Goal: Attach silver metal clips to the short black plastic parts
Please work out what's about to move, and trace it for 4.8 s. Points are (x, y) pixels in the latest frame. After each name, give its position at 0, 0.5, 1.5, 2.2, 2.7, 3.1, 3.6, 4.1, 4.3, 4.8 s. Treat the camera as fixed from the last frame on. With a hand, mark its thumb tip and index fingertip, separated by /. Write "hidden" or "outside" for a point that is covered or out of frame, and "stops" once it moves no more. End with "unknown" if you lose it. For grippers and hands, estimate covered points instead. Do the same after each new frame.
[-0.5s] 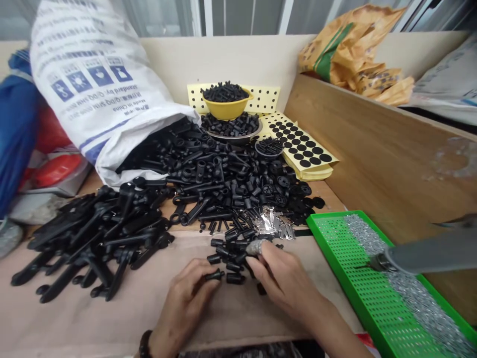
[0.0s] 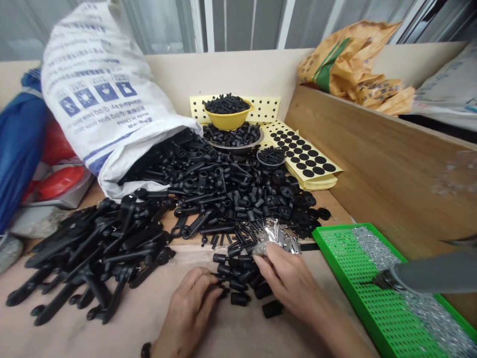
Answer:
short black plastic cylinder: hidden hidden hidden (248, 254) (257, 257) (257, 261) (251, 264) (255, 268) (256, 267) (252, 270)
left hand: (217, 284)/(222, 285) (215, 241)/(222, 249) (219, 215)/(225, 214) (252, 254)/(247, 248) (255, 254)/(253, 251) (254, 264)/(253, 258) (247, 265)/(249, 259) (250, 269)/(251, 263) (249, 269)/(255, 267) (247, 271)/(248, 265)
right hand: (260, 256)/(268, 273) (253, 242)/(258, 257) (264, 230)/(271, 245) (267, 246)/(267, 260) (271, 252)/(264, 264) (269, 263)/(267, 278) (262, 267)/(261, 283) (266, 271)/(264, 285) (264, 267)/(267, 289) (262, 272)/(262, 291)

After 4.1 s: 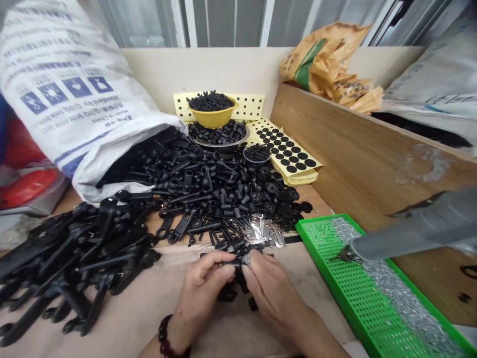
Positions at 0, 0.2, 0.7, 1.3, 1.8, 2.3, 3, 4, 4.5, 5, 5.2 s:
short black plastic cylinder: (238, 266) (239, 265) (235, 268) (233, 272) (238, 274) (234, 274) (239, 286) hidden hidden hidden hidden
left hand: (233, 267)/(234, 261) (232, 268)/(238, 265) (231, 270)/(232, 264) (232, 267)/(232, 269) (236, 275)/(235, 271) (230, 273)/(233, 272) (237, 292)/(244, 287) (189, 241)/(196, 242) (184, 219)/(185, 221) (198, 268)/(207, 261) (197, 230)/(203, 227)
right hand: (248, 268)/(247, 282) (247, 264)/(250, 286) (245, 269)/(245, 288) (244, 272)/(243, 288) (249, 274)/(246, 291) (242, 275)/(241, 292) (250, 278)/(257, 297) (233, 242)/(243, 255) (223, 227)/(230, 238) (208, 254)/(209, 266) (215, 228)/(216, 236)

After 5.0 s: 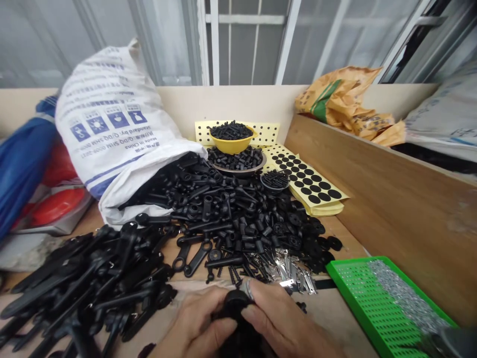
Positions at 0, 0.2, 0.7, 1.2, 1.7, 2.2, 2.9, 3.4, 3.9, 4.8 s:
round black plastic disc: hidden hidden hidden hidden hidden hidden hidden (218, 253) (233, 266) (232, 276)
left hand: (233, 320)/(241, 311) (228, 267)/(231, 263) (216, 256)/(218, 254) (206, 253)/(213, 256) (214, 263)/(217, 270) (217, 267)/(221, 271) (213, 263)/(218, 263) (216, 259)/(218, 266) (229, 263)/(229, 264) (230, 282)/(237, 264)
right hand: (244, 303)/(243, 316) (248, 267)/(248, 276) (264, 263)/(273, 277) (263, 263)/(273, 278) (253, 266)/(256, 279) (246, 271)/(247, 280) (258, 264)/(262, 281) (257, 265)/(262, 283) (262, 270)/(264, 289) (273, 282)/(277, 302)

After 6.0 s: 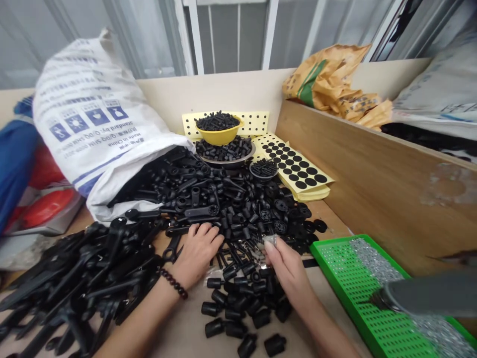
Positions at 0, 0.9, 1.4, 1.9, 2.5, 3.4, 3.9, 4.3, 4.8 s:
short black plastic cylinder: hidden (243, 278) (239, 293) (236, 295) (237, 305) (228, 311) hidden hidden hidden
left hand: (210, 245)/(222, 243) (240, 282)/(251, 277) (241, 300)/(244, 285) (233, 298)/(242, 293) (234, 311)/(238, 303) (226, 306)/(232, 304) (209, 276)/(213, 269) (209, 281)/(213, 278) (204, 279)/(211, 273)
right hand: (269, 244)/(270, 260) (256, 280)/(253, 292) unknown

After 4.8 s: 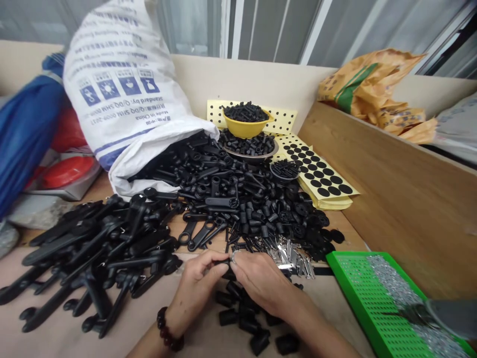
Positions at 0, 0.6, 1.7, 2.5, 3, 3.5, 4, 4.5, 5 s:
short black plastic cylinder: hidden hidden hidden (256, 264) (263, 265) (266, 269) (266, 274) (265, 281) (269, 292)
left hand: (225, 265)/(231, 261) (228, 263)/(234, 268) (245, 253)/(245, 249) (255, 270)/(260, 264) (258, 270)/(266, 264) (260, 275)/(272, 267) (261, 275)/(270, 270) (262, 280)/(271, 279) (271, 290)/(271, 292)
right hand: (236, 268)/(237, 280) (231, 243)/(227, 245) (271, 230)/(267, 231) (273, 265)/(271, 277) (277, 271)/(275, 283) (277, 273)/(273, 291) (277, 275)/(281, 300) (277, 286)/(277, 306) (283, 293)/(282, 309)

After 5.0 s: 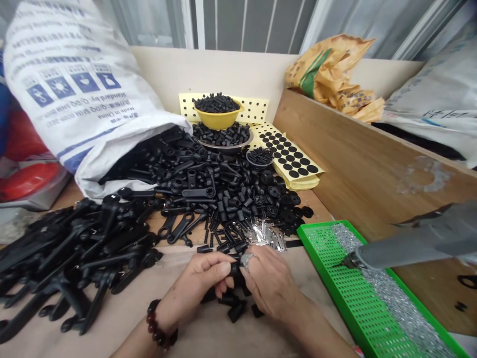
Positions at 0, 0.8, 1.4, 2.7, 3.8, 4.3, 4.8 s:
short black plastic cylinder: (236, 268) (233, 269) (234, 266) hidden (229, 277) stops

